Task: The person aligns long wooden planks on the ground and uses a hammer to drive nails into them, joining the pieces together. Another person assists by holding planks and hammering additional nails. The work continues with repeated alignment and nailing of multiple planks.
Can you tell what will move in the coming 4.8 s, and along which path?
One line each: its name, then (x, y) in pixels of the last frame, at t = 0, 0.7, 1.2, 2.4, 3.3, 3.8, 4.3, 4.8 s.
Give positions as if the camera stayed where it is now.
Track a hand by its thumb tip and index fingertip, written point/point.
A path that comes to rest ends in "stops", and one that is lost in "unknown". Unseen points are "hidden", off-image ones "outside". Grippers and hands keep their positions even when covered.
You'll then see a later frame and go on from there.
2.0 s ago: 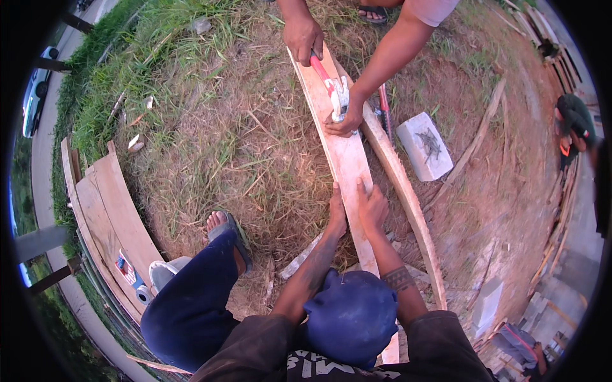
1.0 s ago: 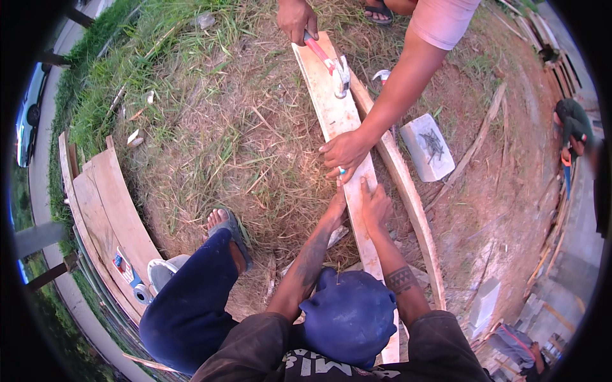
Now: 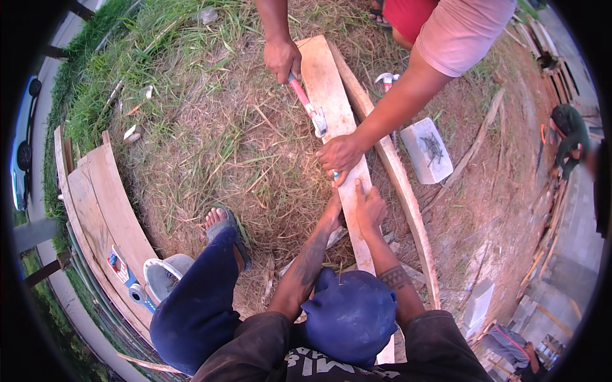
long pale wooden plank: (355, 183) (354, 184) (356, 180) (364, 235) (357, 228) (362, 210) (354, 217) (361, 227)
left hand: (332, 183)/(354, 187) (332, 182)/(354, 186) (331, 179)/(350, 182) (338, 222)/(378, 203) (339, 224)/(337, 182) (371, 264)/(361, 253) (358, 235)/(349, 226) (349, 251)/(362, 240)
right hand: (357, 183)/(367, 197) (358, 181)/(367, 196) (355, 195)/(376, 189) (345, 254)/(375, 232) (367, 287)/(366, 278) (374, 287)/(374, 278) (366, 265)/(364, 257) (365, 250)/(372, 246)

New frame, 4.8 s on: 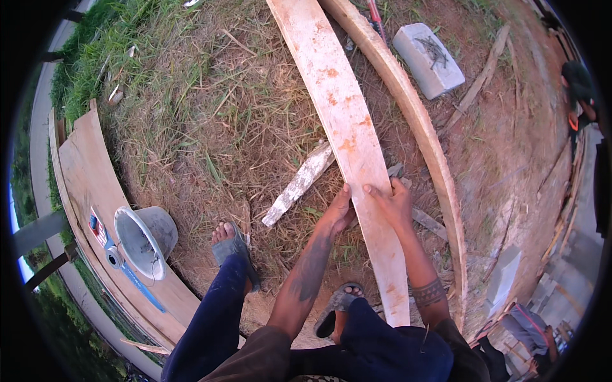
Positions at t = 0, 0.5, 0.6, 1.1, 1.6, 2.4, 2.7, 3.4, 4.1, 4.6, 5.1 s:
long pale wooden plank: (360, 158) (364, 159) (365, 159) (367, 160) (363, 157) (355, 158) (354, 157) (354, 154) (348, 154) stops
left hand: (343, 186)/(364, 180) (348, 189)/(372, 181) (348, 189)/(372, 181) (356, 184)/(371, 178) (371, 191)/(367, 179) (359, 193)/(364, 178) (359, 193)/(363, 178) (358, 191)/(363, 175) (353, 191)/(358, 174) stops
right hand: (366, 187)/(375, 185) (366, 186)/(381, 188) (367, 186)/(382, 188) (369, 181)/(382, 183) (368, 180)/(383, 186) (360, 184)/(378, 188) (360, 184)/(378, 188) (358, 183)/(377, 189) stops

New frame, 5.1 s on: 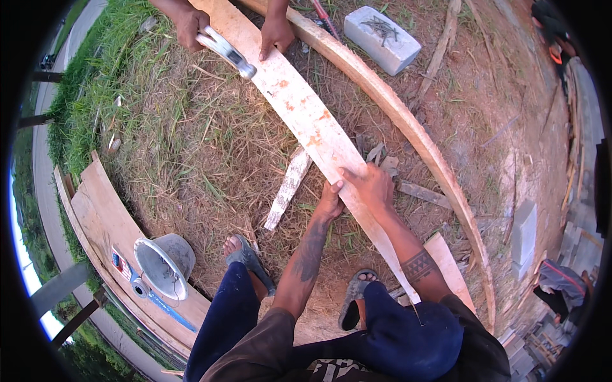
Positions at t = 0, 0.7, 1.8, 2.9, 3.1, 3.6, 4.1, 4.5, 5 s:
long pale wooden plank: (329, 146) (329, 147) (341, 147) (305, 117) (311, 112) (318, 122) (323, 128) (329, 133) (331, 137)
left hand: (341, 181)/(345, 166) (342, 180)/(347, 165) (362, 194)/(358, 184) (246, 65)/(250, 68) (262, 114)/(265, 118) (333, 191)/(347, 188) (343, 187)/(354, 178) stops
right hand: (339, 173)/(365, 178) (339, 172)/(366, 179) (396, 237)/(401, 236) (295, 111)/(318, 122) (310, 110)/(332, 114) (380, 205)/(389, 198) (369, 210)/(378, 202) stops

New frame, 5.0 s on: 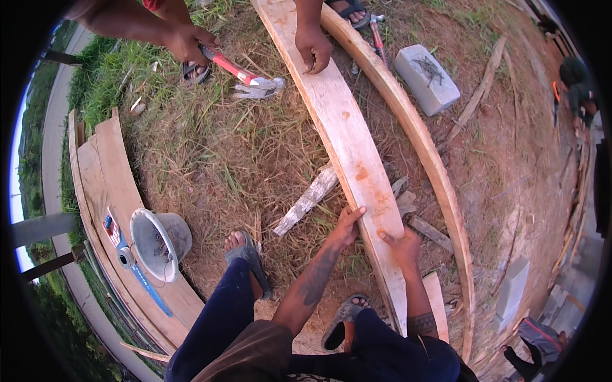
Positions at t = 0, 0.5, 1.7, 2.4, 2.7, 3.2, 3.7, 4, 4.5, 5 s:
long pale wooden plank: (358, 160) (356, 161) (351, 162) (348, 161) (347, 161) (349, 160) (355, 167) (359, 182) (364, 181) (364, 185)
left hand: (363, 208)/(371, 202) (370, 209)/(370, 200) (362, 208)/(367, 201) (359, 204)/(364, 196) (356, 204)/(360, 194) (360, 205)/(363, 195) (377, 228)/(371, 213) (364, 203)/(361, 191) (338, 193)/(345, 190) (360, 216)/(365, 205)
right hand: (379, 234)/(392, 232) (378, 234)/(391, 232) (372, 235)/(387, 235) (371, 233)/(388, 234) (369, 233)/(387, 236) (373, 233)/(389, 234) (392, 271)/(397, 269) (385, 255)/(393, 255) (382, 220)/(386, 224) (376, 216)/(384, 218)

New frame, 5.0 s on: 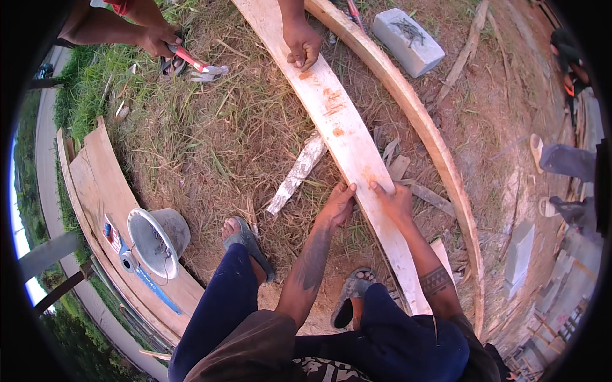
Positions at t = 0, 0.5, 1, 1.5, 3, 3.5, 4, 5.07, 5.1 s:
long pale wooden plank: (356, 155) (351, 157) (347, 157) (346, 156) (345, 156) (348, 157) (343, 139) stops
left hand: (354, 186)/(360, 175) (358, 185)/(360, 174) (353, 184)/(357, 174) (352, 184)/(355, 172) (350, 184)/(354, 175) (356, 189)/(356, 178) (323, 129)/(326, 126) (326, 166)/(330, 159) (328, 167)/(330, 159)
right hand: (371, 184)/(380, 187) (368, 185)/(382, 189) (366, 186)/(381, 191) (364, 187)/(381, 192) (364, 189)/(380, 193) (389, 227)/(399, 233) (374, 179)/(383, 191) (373, 181)/(382, 178) (372, 181)/(380, 180)

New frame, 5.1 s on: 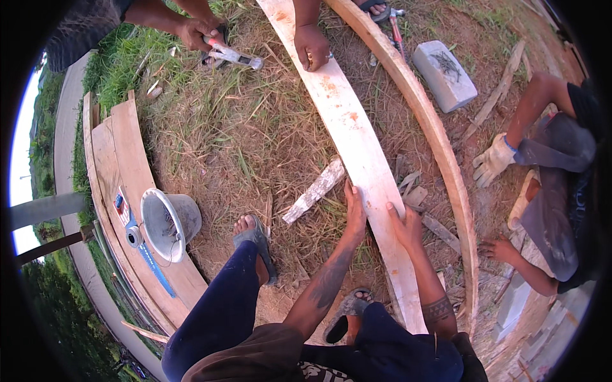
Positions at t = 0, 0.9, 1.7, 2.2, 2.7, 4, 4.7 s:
long pale wooden plank: (364, 160) (366, 160) (363, 160) (363, 160) (363, 160) (377, 179) (384, 197)
left hand: (349, 186)/(351, 178) (371, 188)/(349, 174) (368, 188)/(348, 174) (368, 188)/(349, 174) (368, 188)/(348, 174) (393, 253)/(367, 233) (392, 255)/(364, 232)
right hand: (388, 206)/(395, 206) (378, 215)/(385, 206) (375, 213)/(382, 206) (375, 213)/(382, 207) (375, 213)/(382, 208) (396, 259)/(396, 256) (393, 262)/(394, 255)

